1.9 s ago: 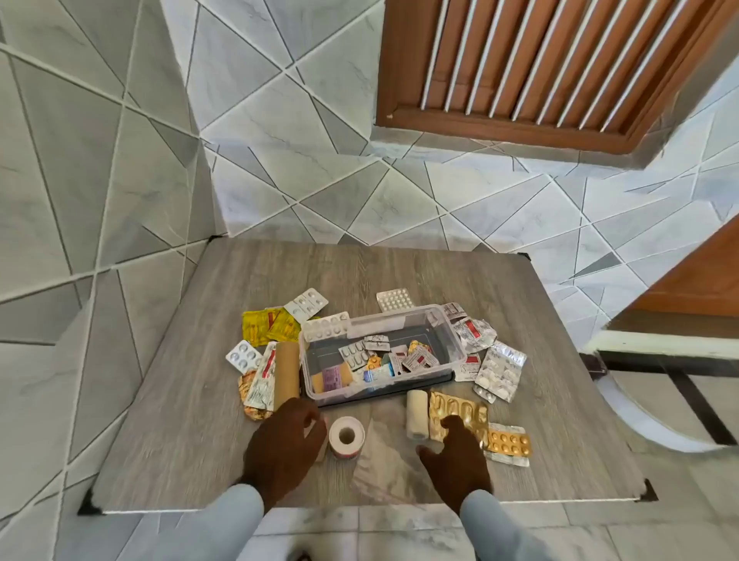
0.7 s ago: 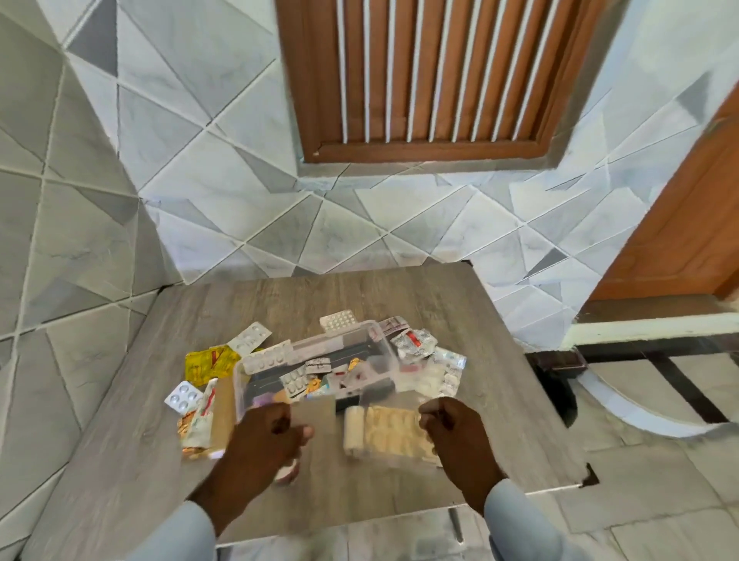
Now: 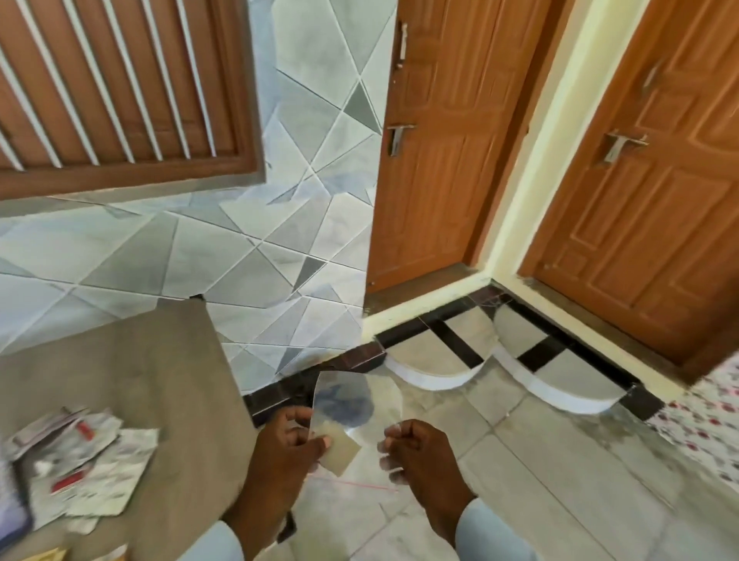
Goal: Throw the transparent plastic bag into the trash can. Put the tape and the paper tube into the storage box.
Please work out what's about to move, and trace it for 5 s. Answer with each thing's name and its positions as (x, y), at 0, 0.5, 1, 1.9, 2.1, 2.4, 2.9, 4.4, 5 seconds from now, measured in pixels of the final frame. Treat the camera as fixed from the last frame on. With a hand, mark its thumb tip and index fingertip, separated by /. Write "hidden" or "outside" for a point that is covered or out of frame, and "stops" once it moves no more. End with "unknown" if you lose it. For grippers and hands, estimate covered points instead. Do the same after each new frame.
transparent plastic bag: (358, 428) (388, 325) (359, 337) (333, 390) (330, 379) hidden hidden hidden hidden
small tan and yellow card: (336, 449) (376, 349) (336, 363) (321, 409) (323, 401) (326, 380) (333, 321) hidden hidden
left hand: (328, 441)/(317, 418) (373, 329)/(364, 339) (331, 339)/(336, 343) (324, 394)/(325, 397) (321, 384)/(322, 382) (314, 338)/(320, 336) (261, 265)/(265, 257) outside outside
right hand: (391, 448)/(383, 440) (412, 334)/(404, 333) (372, 332)/(376, 336) (341, 391)/(340, 393) (336, 379)/(338, 377) (324, 337)/(329, 337) (297, 254)/(296, 250) outside outside

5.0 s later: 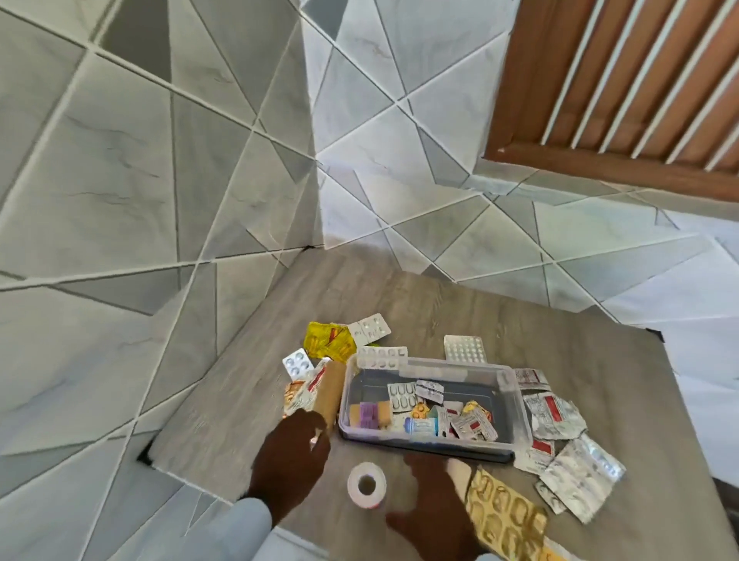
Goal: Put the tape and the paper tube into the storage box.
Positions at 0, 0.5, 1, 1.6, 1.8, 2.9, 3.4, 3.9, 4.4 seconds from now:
adhesive tape roll: (367, 485) (385, 446) (368, 373) (368, 379) stops
brown paper tube: (328, 393) (328, 393) (328, 393) (325, 400) (324, 402) (417, 395) (451, 380) (438, 380) (423, 384)
white gauze roll: (458, 477) (458, 477) (458, 477) (458, 477) (458, 477) (458, 477) (446, 469) (441, 468) (424, 419)
left hand: (326, 430)/(327, 419) (327, 376)/(333, 369) (313, 373)/(314, 361) (339, 378)/(329, 362) (348, 380)/(334, 360) (428, 372)/(405, 352) (439, 386)/(455, 366) (409, 385)/(418, 378) (369, 339)/(374, 342)
right hand: (380, 516)/(402, 451) (356, 446)/(382, 420) (370, 358)/(380, 377) (402, 359)/(402, 379) (458, 388)/(450, 396) (426, 468)/(472, 447) (425, 466)/(463, 450) (425, 468)/(453, 453) (406, 414)/(429, 408)

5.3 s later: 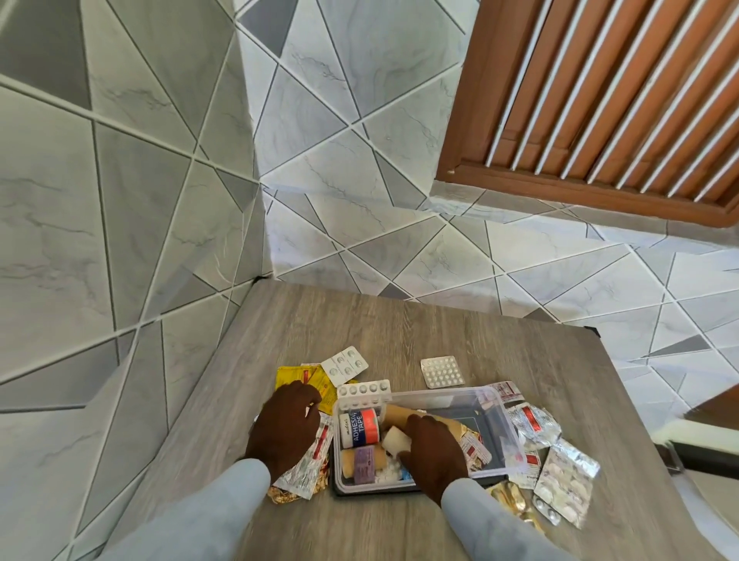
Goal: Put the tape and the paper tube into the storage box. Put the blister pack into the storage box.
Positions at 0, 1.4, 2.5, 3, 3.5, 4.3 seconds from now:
white gauze roll: (397, 442) (407, 458) stops
bunch of silver and orange blister packs: (303, 463) (297, 451) (392, 416) (463, 445) (477, 444) (470, 446)
large gold blister pack: (510, 503) (510, 503) (510, 503) (510, 503) (510, 503) (505, 525)
left hand: (313, 406)/(318, 404) (282, 449)/(275, 430) (394, 399)/(395, 380) (452, 404)/(451, 384) (464, 423)/(464, 397) (477, 548)/(503, 527)
right hand: (397, 449)/(402, 426) (266, 490)/(295, 455) (422, 402)/(430, 375) (502, 435)/(497, 413) (538, 436)/(524, 422) outside/(565, 552)

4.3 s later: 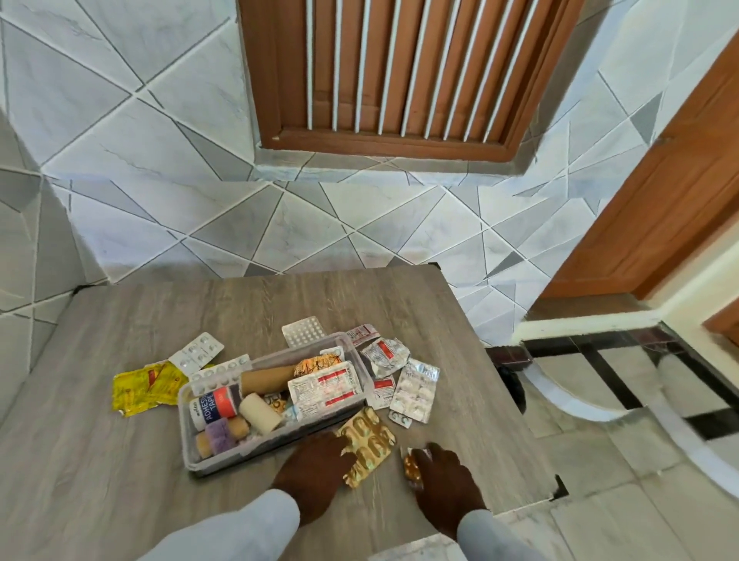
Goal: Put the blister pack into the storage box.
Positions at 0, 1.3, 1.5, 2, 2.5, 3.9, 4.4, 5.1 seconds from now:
large gold blister pack: (365, 443) (304, 391) (308, 394) hidden hidden hidden hidden hidden
orange pill blister pack: (412, 465) (332, 388) (334, 393) (330, 419) (330, 419) (330, 419) hidden hidden
bunch of silver blister packs: (398, 370) (398, 370) (398, 370) (398, 370) (399, 368) (325, 365) (326, 368) (331, 373)
left hand: (337, 470)/(359, 445) (277, 411)/(289, 404) (285, 406)/(289, 406) (356, 333)/(350, 325) (376, 369)/(366, 321) (310, 354)/(328, 335) (310, 401)/(322, 376) (320, 413)/(330, 383)
right hand: (416, 480)/(412, 445) (341, 412)/(325, 393) (337, 402)/(327, 393) (401, 366)/(415, 343) (419, 377)/(441, 353) (335, 380)/(342, 346) (340, 373)/(334, 352) (358, 402)/(352, 391)

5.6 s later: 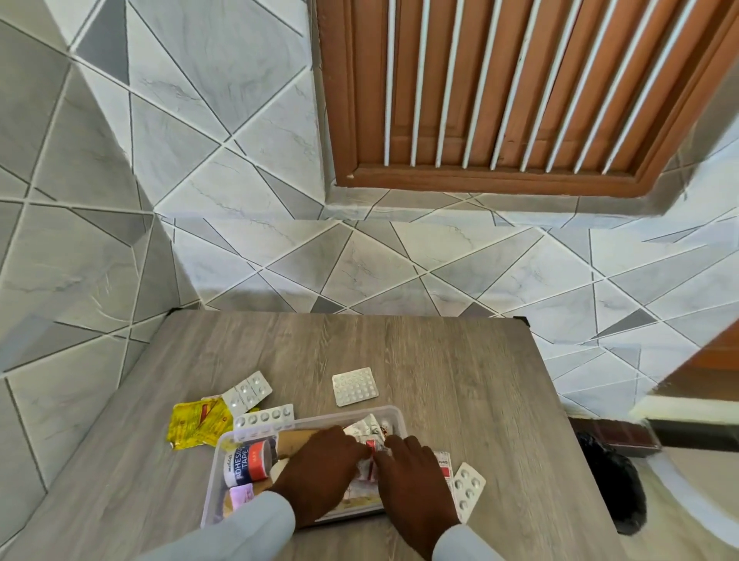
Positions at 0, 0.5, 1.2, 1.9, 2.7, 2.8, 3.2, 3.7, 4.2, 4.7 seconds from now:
bunch of silver blister packs: (366, 449) (354, 458) (345, 465) stops
white blister pack of tiny pills: (354, 386) (354, 386) (354, 386) (358, 387) (251, 461) (241, 476) (254, 498) (245, 493) stops
red-labelled silver blister packs: (457, 484) (457, 484) (442, 479) (440, 440) (294, 452) (273, 461) (279, 462) (268, 474) (282, 471) (282, 471)
yellow blister packs: (199, 422) (199, 422) (199, 422) (199, 422) (199, 422) (199, 422) (199, 422) (199, 422) (217, 422) (217, 433)
left hand: (358, 475)/(378, 459) (345, 507)/(333, 479) (347, 389)/(342, 381) (347, 378)/(346, 371) (232, 470)/(234, 454) (223, 476)/(234, 462) outside/(230, 530) (190, 469)/(198, 457) (208, 429)/(210, 376) (209, 438)/(220, 400)
right hand: (388, 484)/(380, 471) (359, 504)/(376, 491) (429, 481)/(481, 489) (441, 441)/(443, 445) (291, 445)/(285, 424) (273, 456)/(282, 428) (273, 502)/(275, 494) (274, 468)/(268, 440) (253, 412)/(245, 359) (250, 424)/(247, 393)

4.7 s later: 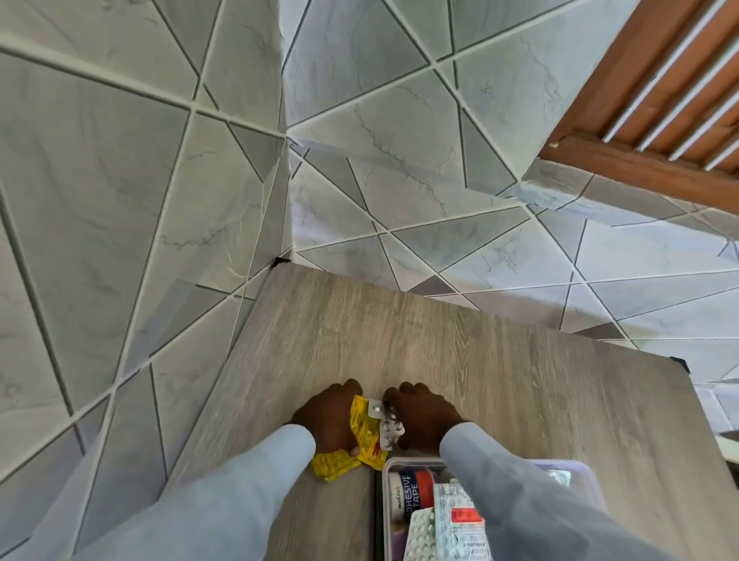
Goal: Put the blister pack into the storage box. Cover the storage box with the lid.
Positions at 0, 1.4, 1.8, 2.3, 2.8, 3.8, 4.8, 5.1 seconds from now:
adhesive tape roll: (411, 490) (411, 490) (411, 490) (411, 490) (411, 490) (411, 490) (567, 483) (490, 467)
brown paper tube: (484, 477) (484, 477) (484, 477) (484, 477) (484, 477) (484, 477) (658, 490) (575, 471)
bunch of silver blister packs: (579, 560) (579, 560) (579, 560) (579, 560) (579, 560) (579, 560) outside (632, 554)
yellow blister packs: (356, 440) (336, 422) (449, 452) outside (478, 552) (455, 551) (616, 549) (532, 528)
pair of white blister packs: (387, 425) (414, 395) (554, 428) (545, 531) (556, 502) (551, 510) outside (644, 532)
clear plastic storage box: (485, 515) (485, 515) (485, 515) (485, 515) (485, 515) (480, 515) (617, 503) (544, 487)
dark grey lid: hidden hidden hidden hidden (458, 534) (458, 534) (442, 488) (349, 413)
left hand: (358, 453)/(358, 400) (343, 415)/(338, 394) (441, 455)/(450, 391) outside/(488, 494) outside/(470, 519) (412, 499)/(401, 462) (375, 502)/(365, 492) (328, 399)/(298, 419)
right hand: (401, 442)/(388, 397) (429, 403)/(429, 385) (564, 449)/(569, 431) (585, 548)/(561, 497) (600, 533)/(577, 498) (620, 543)/(616, 517) outside outside/(683, 560)

